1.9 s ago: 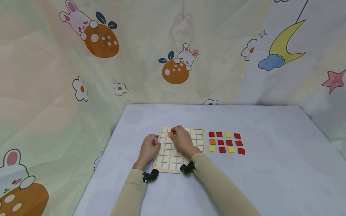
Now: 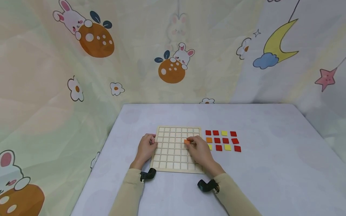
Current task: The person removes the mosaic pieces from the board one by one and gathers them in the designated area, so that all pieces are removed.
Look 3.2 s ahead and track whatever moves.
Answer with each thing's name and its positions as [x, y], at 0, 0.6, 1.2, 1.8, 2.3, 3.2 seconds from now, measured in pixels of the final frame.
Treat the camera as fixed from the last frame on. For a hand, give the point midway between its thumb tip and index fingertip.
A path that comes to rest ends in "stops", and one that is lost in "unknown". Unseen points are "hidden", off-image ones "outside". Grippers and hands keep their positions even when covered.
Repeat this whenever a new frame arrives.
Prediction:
orange square mosaic tile: [187, 142] [196, 146] [205, 148] [212, 151] [211, 154] [210, 155]
right hand: [187, 143] [196, 147] [206, 150] [214, 152] [213, 155] [213, 155]

